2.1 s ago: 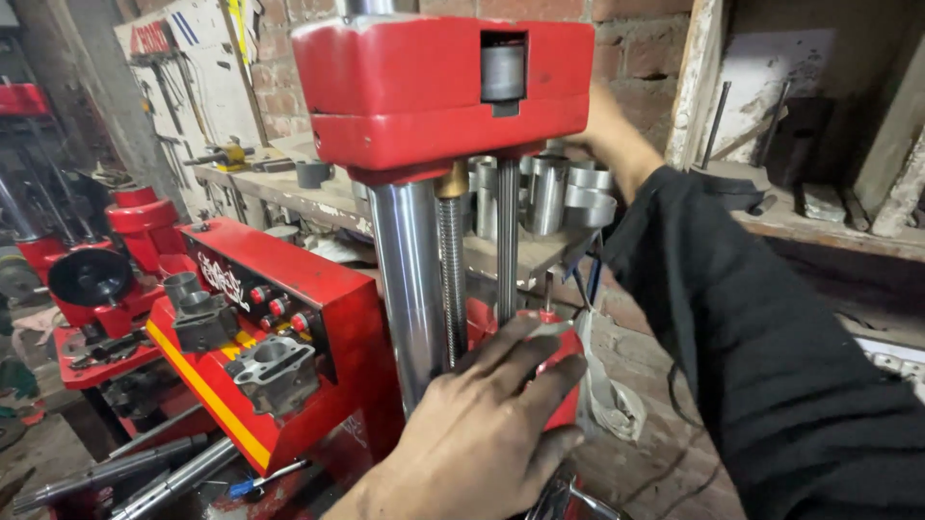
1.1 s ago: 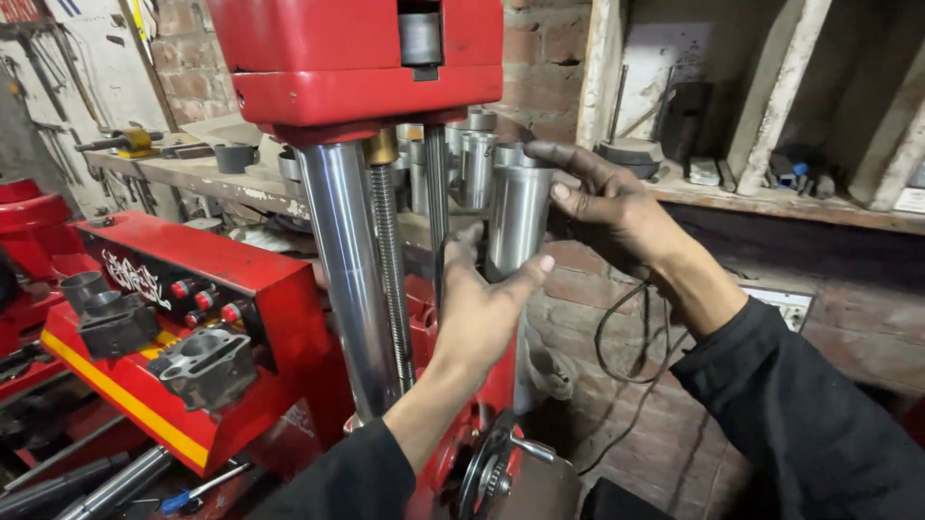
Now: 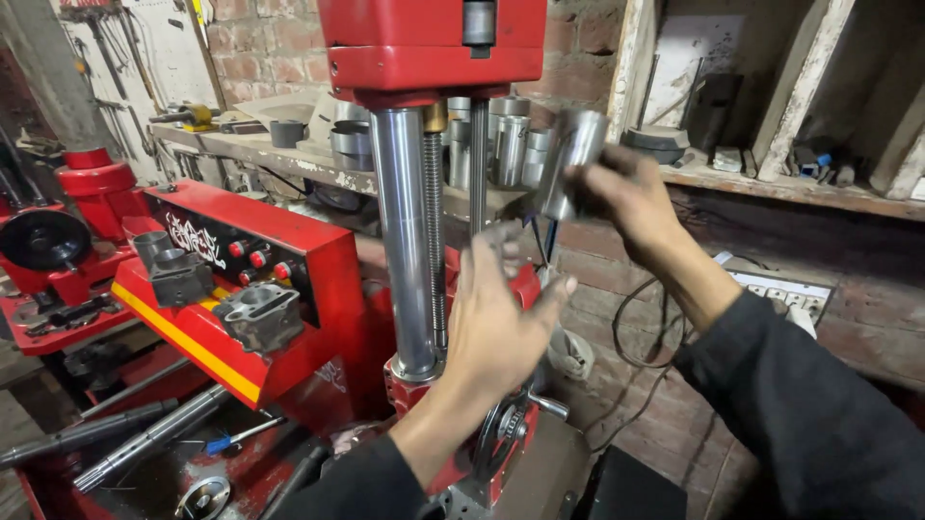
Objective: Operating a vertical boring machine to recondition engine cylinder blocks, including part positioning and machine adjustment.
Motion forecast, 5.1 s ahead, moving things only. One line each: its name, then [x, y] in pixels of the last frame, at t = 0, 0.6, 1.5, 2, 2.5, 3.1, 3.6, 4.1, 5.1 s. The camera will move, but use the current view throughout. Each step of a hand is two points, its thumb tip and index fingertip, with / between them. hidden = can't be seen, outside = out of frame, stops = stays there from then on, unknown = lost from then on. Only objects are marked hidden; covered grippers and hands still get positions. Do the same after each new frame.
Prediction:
shiny steel cylinder sleeve: [568, 163] [513, 144] hidden hidden [499, 160] [499, 160] [499, 160] hidden hidden
dark finned engine cylinder block: [262, 318] [262, 318] [262, 318] [262, 318] [262, 318] [253, 311] [255, 314] [234, 318] hidden
left hand: [570, 285]/[516, 230] [493, 392]/[480, 342] outside outside unknown
right hand: [566, 169]/[565, 160] [500, 169]/[512, 159] [515, 478]/[515, 425] outside [198, 457]/[241, 410] [205, 334]/[281, 290] [211, 334]/[278, 301] [214, 364]/[242, 345] outside

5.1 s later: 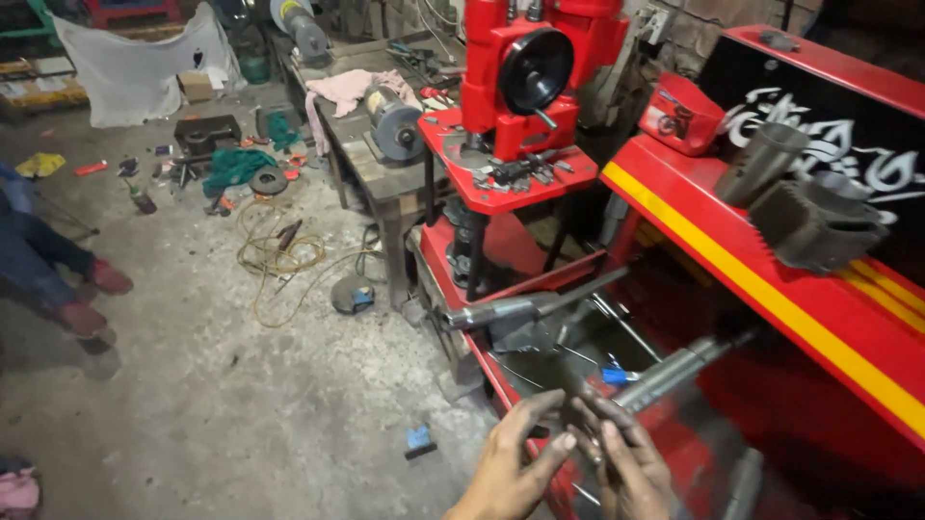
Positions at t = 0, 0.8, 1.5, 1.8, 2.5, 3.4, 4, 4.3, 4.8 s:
left hand: [571, 441]/[563, 395] [351, 229]/[357, 214] [368, 137]/[379, 125] [381, 134]/[399, 105] [398, 151]/[419, 120] [413, 159]/[428, 122] [413, 169]/[435, 135] [412, 164]/[437, 137] [423, 217]/[440, 184]
right hand: [608, 430]/[596, 402] [463, 204]/[467, 200] [473, 162]/[491, 149] [466, 147]/[487, 146] [461, 139]/[485, 137] [468, 160]/[501, 149] [463, 198]/[500, 196] [450, 239]/[468, 242] [422, 356]/[434, 356]

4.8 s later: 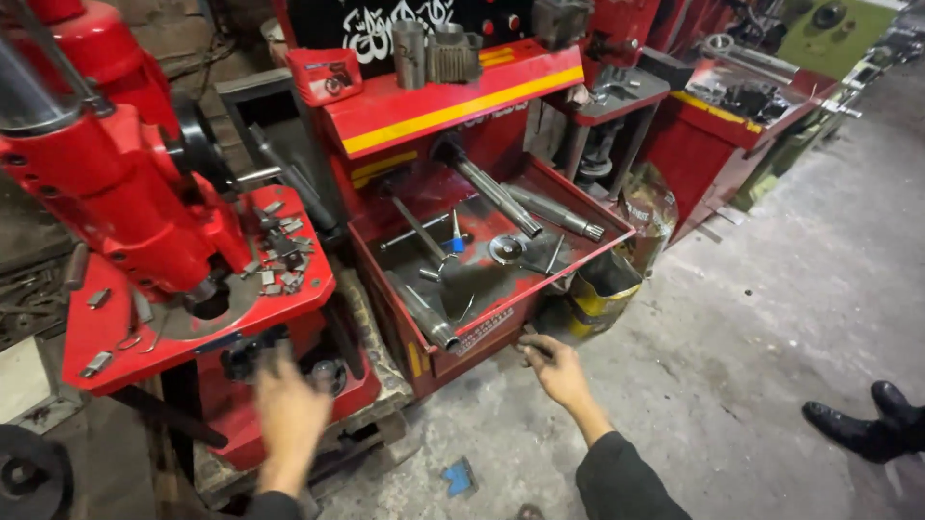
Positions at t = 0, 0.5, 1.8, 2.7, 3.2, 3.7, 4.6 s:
round steel clamping handwheel: hidden [595, 166] [595, 166] [595, 166] [569, 198] [580, 180] [602, 154]
left hand: [322, 376]/[281, 343] [591, 298]/[567, 275] [675, 168]/[663, 172] [581, 163]/[576, 184] [567, 183]/[568, 181] [574, 169]/[570, 174] [622, 134]/[604, 140]
right hand: [526, 349]/[520, 342] [640, 307]/[632, 304] [695, 176]/[686, 180] [604, 154]/[600, 171] [569, 197]/[571, 198] [593, 165]/[588, 179] [608, 167]/[602, 180]

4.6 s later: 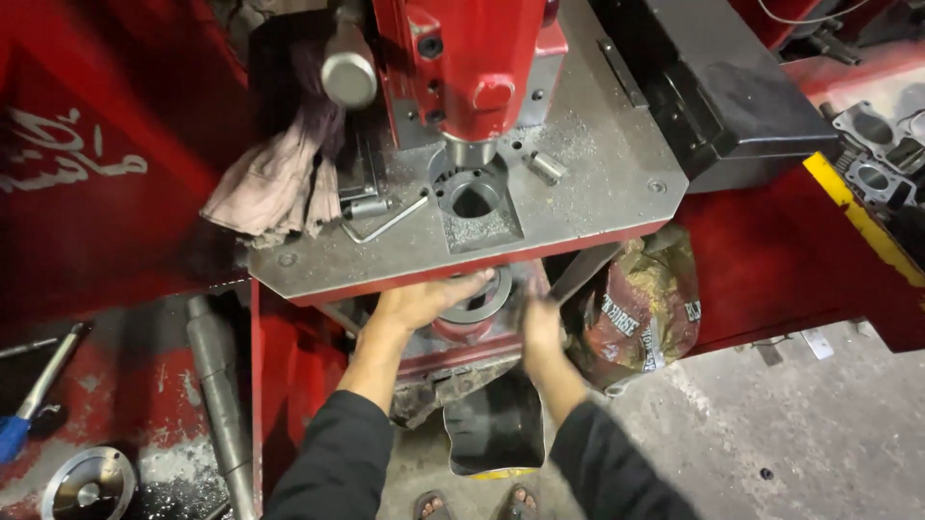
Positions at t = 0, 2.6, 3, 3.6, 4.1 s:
cylindrical metal cage fixture: hidden hidden [500, 432] [527, 444] [530, 449]

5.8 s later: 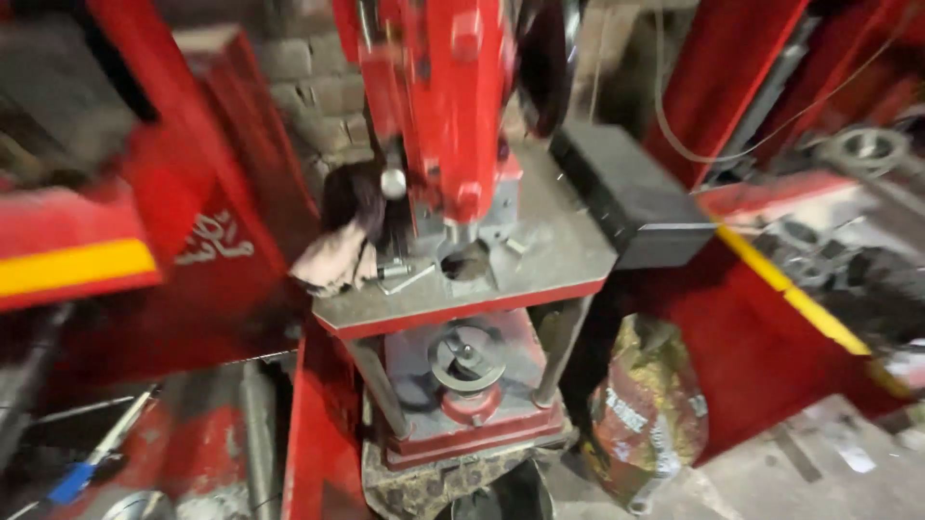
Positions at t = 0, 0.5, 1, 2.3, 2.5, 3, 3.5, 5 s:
grey finned engine cylinder block: hidden outside outside [579, 428] [583, 412] [556, 431] [540, 437] outside
cylindrical metal cage fixture: hidden [719, 445] [588, 212] [572, 196] stops
dirty pink rag: [337, 254] [337, 254] [337, 254] [337, 254] [337, 254] [319, 204] [421, 435] hidden

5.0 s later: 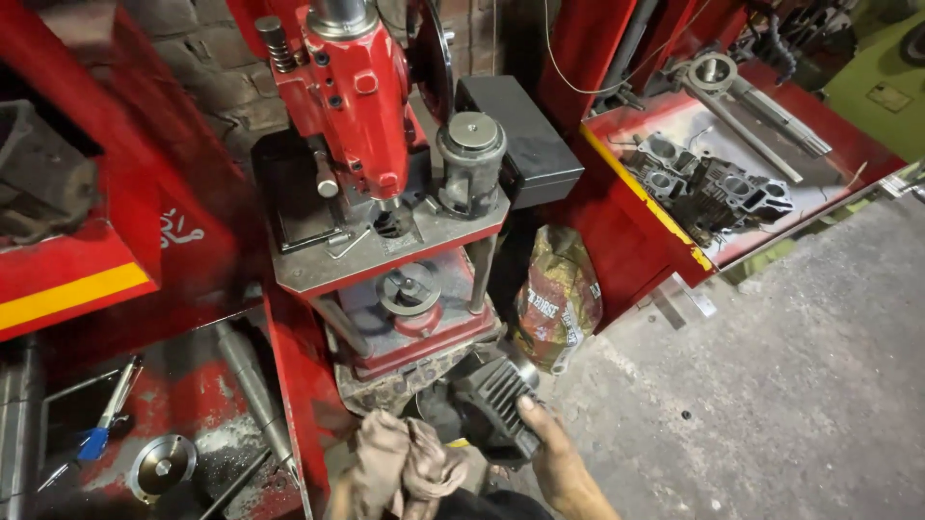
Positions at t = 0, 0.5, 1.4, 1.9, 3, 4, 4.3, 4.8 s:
dark finned engine cylinder block: [36, 173] [36, 173] hidden hidden [27, 157] [492, 329] [468, 331] [438, 341]
grey finned engine cylinder block: [496, 404] [537, 391] [663, 158] [668, 167] stops
dirty pink rag: hidden [302, 219] [329, 231] stops
right hand: [525, 400]/[493, 418] [553, 376]/[530, 378] [642, 144]/[691, 153] [640, 159]/[691, 155] outside [500, 318]/[500, 297] [494, 357]/[497, 298] [453, 416]/[447, 413]

